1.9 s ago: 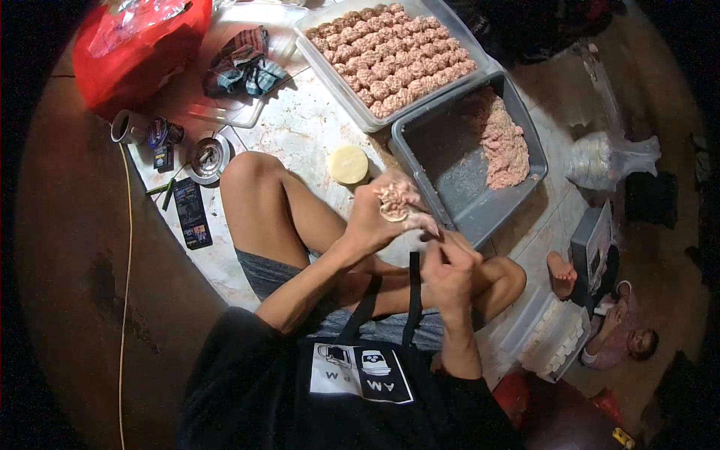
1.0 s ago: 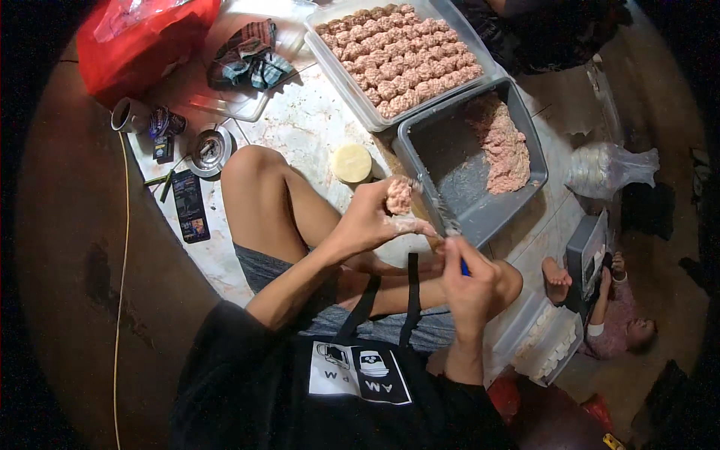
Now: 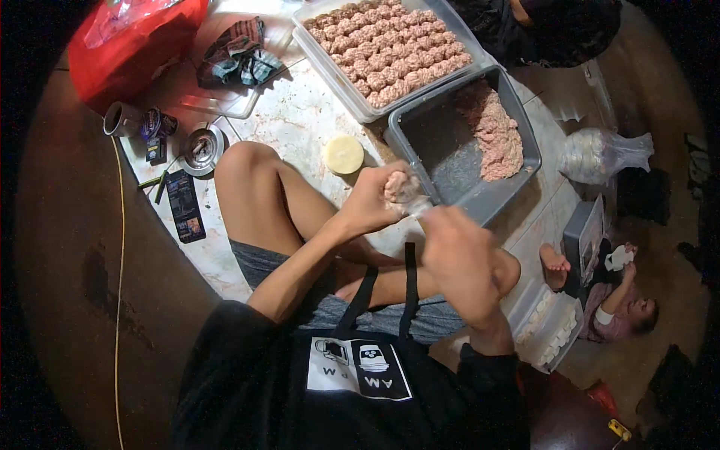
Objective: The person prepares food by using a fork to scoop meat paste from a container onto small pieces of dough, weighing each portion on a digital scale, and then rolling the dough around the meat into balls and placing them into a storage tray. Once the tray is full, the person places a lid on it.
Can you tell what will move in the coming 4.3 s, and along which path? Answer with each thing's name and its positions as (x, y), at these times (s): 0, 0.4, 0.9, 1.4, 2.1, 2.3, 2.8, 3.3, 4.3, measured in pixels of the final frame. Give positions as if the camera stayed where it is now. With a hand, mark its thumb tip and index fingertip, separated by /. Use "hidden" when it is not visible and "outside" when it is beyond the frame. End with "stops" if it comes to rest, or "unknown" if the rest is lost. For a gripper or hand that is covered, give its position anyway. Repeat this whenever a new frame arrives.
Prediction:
blue-handled metal fork: (421, 207) (414, 222) (520, 194) (491, 198) (424, 219) (414, 215) (427, 190) (437, 171) (439, 175)
meat-filled dumpling: (399, 189) (403, 199) (397, 215) (400, 195) (398, 199) (388, 200) (347, 175) (354, 159) (370, 169)
left hand: (418, 202)/(404, 189) (412, 192)/(398, 186) (423, 215)/(402, 213) (417, 207)/(406, 196) (418, 212)/(406, 199) (413, 190)/(392, 188) (396, 178)/(371, 182) (380, 158)/(364, 169) (397, 179)/(385, 167)
right hand: (451, 221)/(444, 211) (442, 221)/(442, 222) (499, 180)/(500, 181) (487, 197)/(484, 184) (460, 218)/(456, 200) (448, 223)/(445, 208) (426, 163)/(426, 147) (390, 206)/(388, 195) (440, 162)/(454, 159)

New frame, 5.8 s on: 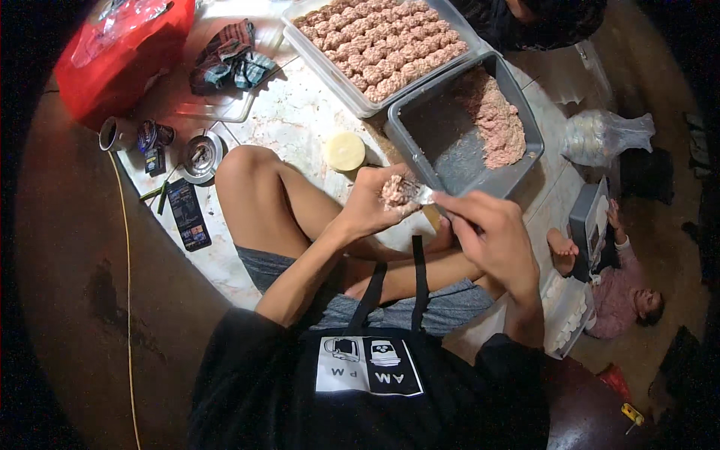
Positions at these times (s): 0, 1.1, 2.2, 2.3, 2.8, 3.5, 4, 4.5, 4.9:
blue-handled metal fork: (426, 197) (490, 142) (439, 199) (418, 201) (463, 199) (445, 162) stops
meat-filled dumpling: (396, 191) (375, 179) (392, 188) (395, 186) (353, 167) (341, 160) (347, 183) (367, 177) (391, 62)
meat-filled dumpling: (392, 183) (392, 183) (392, 183) (392, 183) (392, 183) (385, 172) outside outside outside
left hand: (417, 203)/(405, 185) (409, 185)/(395, 181) (403, 199)/(398, 185) (399, 191)/(396, 173) (386, 147)/(368, 151) (378, 150)/(361, 149) (383, 176)/(369, 171) (400, 179)/(382, 172) (385, 163)/(346, 115)
right hand: (468, 217)/(454, 200) (491, 148)/(491, 146) (454, 220)/(443, 201) (455, 221)/(445, 198) (453, 219)/(446, 192) (382, 191)/(378, 178) outside outside (382, 161)/(354, 123)

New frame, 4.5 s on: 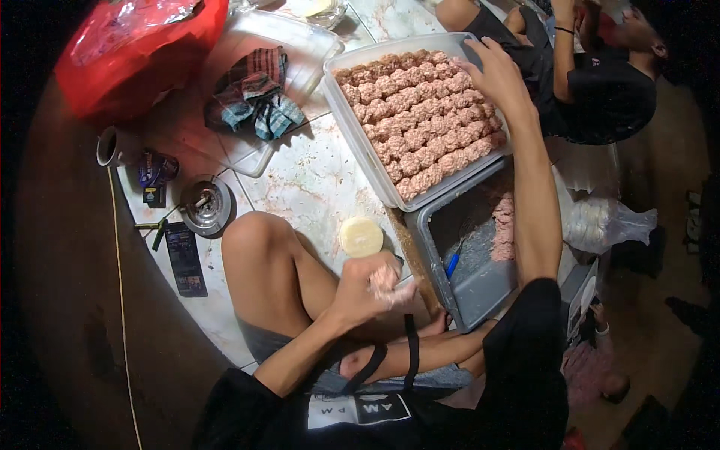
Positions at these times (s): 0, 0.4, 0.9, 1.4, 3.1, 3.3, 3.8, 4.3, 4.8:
blue-handled metal fork: (454, 259) (454, 259) (454, 259) (454, 259) (490, 288) (411, 268) (400, 270) (412, 272) (449, 263)
meat-filled dumpling: (382, 279) (432, 151) (465, 50) hidden hidden hidden hidden hidden hidden
meat-filled dumpling: hidden hidden hidden hidden (379, 248) (390, 257) (388, 255) (392, 261) (411, 294)
left hand: (415, 287)/(399, 278) (410, 288)/(375, 211) (342, 249)/(361, 228) (371, 256)/(373, 241) (361, 221)/(389, 222) (352, 221)/(408, 230) (336, 217)/(392, 231) (352, 221)/(403, 232) (423, 308)/(423, 286)
right hand: (471, 58)/(473, 44) (408, 287)/(393, 254) (466, 21)/(466, 43) (485, 81)/(497, 76) (493, 305)/(491, 295) (425, 301)/(425, 291) (421, 298)/(419, 289) (425, 295)/(426, 283) (457, 301)/(447, 299)

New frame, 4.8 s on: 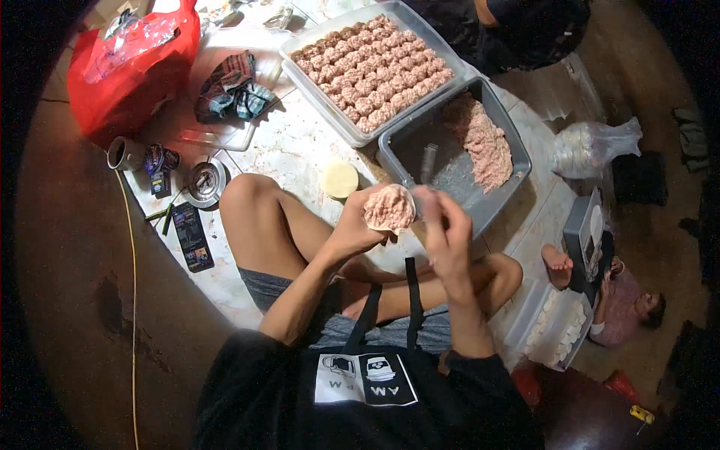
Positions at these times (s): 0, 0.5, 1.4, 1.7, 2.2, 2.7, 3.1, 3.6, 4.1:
blue-handled metal fork: (426, 186) (410, 214) (416, 230) (433, 241) (428, 243) (453, 239) (493, 214) (411, 224) (433, 233)
meat-filled dumpling: (389, 208) (372, 202) (366, 193) (381, 207) (384, 210) (377, 201) (383, 202) (383, 205) (375, 196)
left hand: (404, 220)/(398, 199) (401, 214)/(386, 198) (408, 213)/(382, 194) (409, 219)/(394, 189) (416, 232)/(399, 211) (412, 221)/(382, 207) (407, 217)/(390, 200) (393, 224)/(392, 212) (399, 207)/(382, 201)
right hand: (430, 200)/(425, 207) (424, 226)/(417, 213) (420, 242)/(418, 237) (432, 247)/(431, 241) (435, 249)/(432, 244) (442, 242)/(441, 240) (493, 222)/(488, 222) (422, 236)/(419, 233) (451, 231)/(448, 232)

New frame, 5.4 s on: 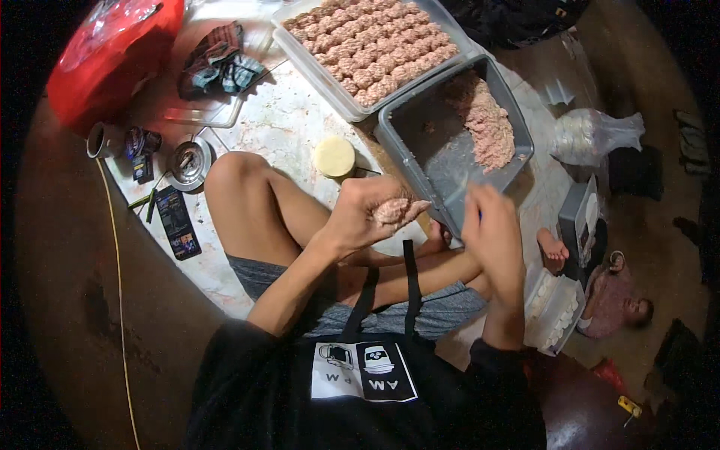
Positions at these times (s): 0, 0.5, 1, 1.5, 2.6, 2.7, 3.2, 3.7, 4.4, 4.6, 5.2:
blue-handled metal fork: (474, 197) (488, 163) (483, 168) (477, 174) (458, 131) (472, 140) (373, 171) (387, 183) (453, 179) (465, 174) (420, 203)
meat-filled dumpling: (391, 210) (369, 198) (377, 174) hidden (375, 186) (375, 186) (375, 186) hidden hidden hidden hidden
meat-filled dumpling: hidden hidden hidden hidden (327, 152) (320, 133) (342, 160) (369, 171) (405, 219) (378, 176) (373, 177)
left hand: (419, 201)/(394, 201) (402, 195)/(388, 190) (391, 196)/(384, 176) (361, 193)/(374, 171) (330, 145)/(329, 136) (298, 134)/(306, 128) (307, 135)/(348, 134) (331, 140)/(375, 149) (390, 185)/(410, 189) (396, 197)/(396, 171) (415, 203)/(398, 173)
right hand: (476, 197)/(472, 191) (485, 169)/(486, 173) (495, 172)/(495, 176) (487, 173)/(488, 173) (459, 133)/(458, 124) (467, 143)/(467, 128) (389, 187)/(384, 175) (406, 197)/(405, 189) (427, 187)/(424, 197) (437, 181)/(436, 180) (433, 222)/(427, 205)

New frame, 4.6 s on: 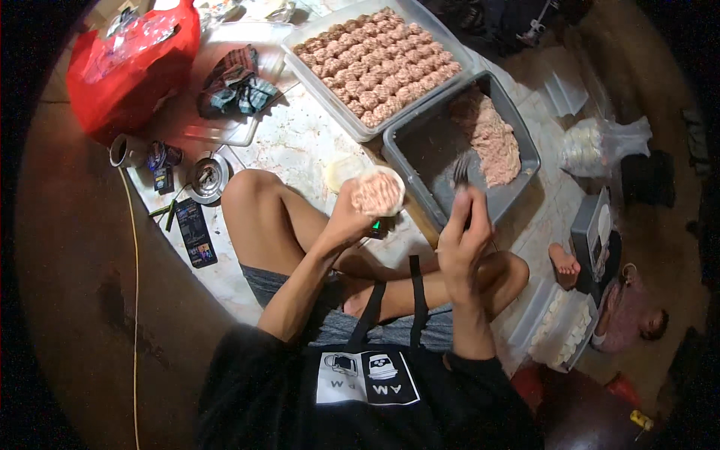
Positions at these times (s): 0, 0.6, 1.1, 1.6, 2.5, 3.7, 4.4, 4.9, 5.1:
blue-handled metal fork: (461, 187) (418, 217) (409, 224) (413, 235) (416, 231) (475, 202) (449, 182) (434, 192) (434, 192)
meat-filled dumpling: (378, 192) (372, 193) (379, 214) (381, 206) (388, 216) (393, 217) (352, 188) (347, 195) (338, 184)
left hand: (396, 212)/(396, 187) (413, 217)/(396, 188) (408, 221)/(388, 202) (415, 221)/(390, 209) (415, 226)/(397, 213) (416, 213)/(392, 203) (389, 193)/(369, 180) (378, 186)/(360, 188) (376, 187)/(357, 192)
right hand: (434, 195)/(434, 194) (432, 234)/(425, 219) (418, 241)/(414, 233) (415, 247)/(413, 243) (425, 251)/(422, 251) (467, 218)/(458, 213) (454, 181)/(455, 183) (372, 212)/(372, 200) (415, 127)/(413, 113)

